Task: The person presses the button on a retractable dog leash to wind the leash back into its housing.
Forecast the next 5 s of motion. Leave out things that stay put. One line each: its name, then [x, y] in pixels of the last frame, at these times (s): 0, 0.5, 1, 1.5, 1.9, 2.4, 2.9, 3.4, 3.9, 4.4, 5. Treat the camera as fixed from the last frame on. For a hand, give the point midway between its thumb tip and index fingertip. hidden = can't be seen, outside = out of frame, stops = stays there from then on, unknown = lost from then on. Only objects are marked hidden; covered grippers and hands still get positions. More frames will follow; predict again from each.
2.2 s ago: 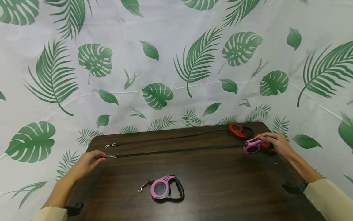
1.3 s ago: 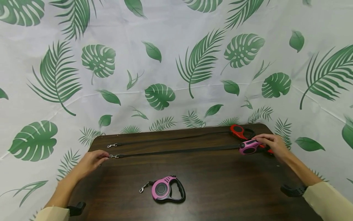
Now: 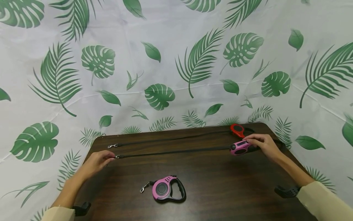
pink retractable dog leash: [242, 147] [238, 148] [234, 148] [230, 148] [227, 148] [222, 149] [216, 149] [210, 149] [206, 150] [202, 150] [198, 150]
left hand: [116, 159] [119, 158] [120, 158] [124, 157] [128, 156] [131, 156] [134, 155] [136, 155] [139, 155] [143, 155] [148, 154]
right hand: [248, 139] [244, 140] [240, 140] [236, 140] [233, 140] [228, 141] [223, 142] [217, 142] [213, 142] [208, 142] [204, 142]

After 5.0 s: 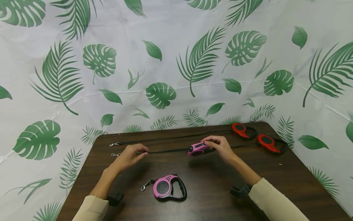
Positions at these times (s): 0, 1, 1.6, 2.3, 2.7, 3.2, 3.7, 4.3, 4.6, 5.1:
pink retractable dog leash: [199, 149] [193, 150] [189, 151] [187, 154] [185, 154] [185, 155] [185, 156] [179, 158] [173, 160] [170, 162]
left hand: [149, 153] [157, 153] [162, 154] [170, 156] [172, 156] [174, 157] [175, 156] [173, 157] [168, 158] [163, 158]
right hand: [205, 142] [200, 143] [195, 144] [193, 146] [191, 147] [191, 147] [191, 147] [183, 149] [178, 152] [174, 154]

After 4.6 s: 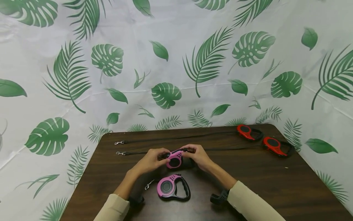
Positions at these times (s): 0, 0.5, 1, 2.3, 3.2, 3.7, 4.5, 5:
pink retractable dog leash: [178, 160] [174, 162] [173, 165] stops
left hand: [172, 157] [168, 158] [166, 161] [157, 159] [145, 156] [140, 156] [131, 153] [129, 153]
right hand: [182, 152] [179, 154] [179, 157] [190, 157] [217, 153] [236, 151] [261, 148] [273, 148]

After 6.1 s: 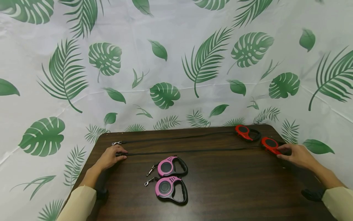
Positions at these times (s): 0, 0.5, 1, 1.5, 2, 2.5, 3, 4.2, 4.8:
left hand: [129, 155] [128, 155] [128, 155] [128, 155] [126, 154] [125, 154] [122, 153] [114, 153] [114, 153]
right hand: [278, 153] [280, 154] [278, 157] [278, 157] [279, 155] [278, 148] [276, 144] [280, 139] [284, 138]

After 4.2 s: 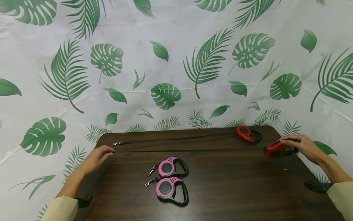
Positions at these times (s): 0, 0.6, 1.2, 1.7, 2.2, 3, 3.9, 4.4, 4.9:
red retractable dog leash: [278, 150] [280, 147] [280, 146] [280, 146] [280, 146] [275, 148] [265, 147] [259, 149] [256, 150]
left hand: [115, 153] [115, 153] [115, 152] [116, 152] [116, 152] [119, 152] [123, 152] [125, 152] [127, 152]
right hand: [281, 140] [285, 139] [285, 139] [286, 139] [285, 138] [279, 140] [268, 140] [262, 142] [258, 142]

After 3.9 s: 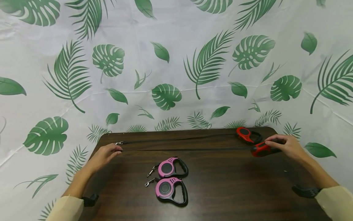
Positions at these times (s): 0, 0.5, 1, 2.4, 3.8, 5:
red retractable dog leash: [265, 149] [259, 150] [256, 151] [243, 149] [231, 152] [219, 152]
left hand: [123, 152] [126, 152] [127, 152] [137, 151] [146, 151] [154, 150]
right hand: [268, 141] [262, 143] [258, 143] [245, 143] [235, 145] [222, 147]

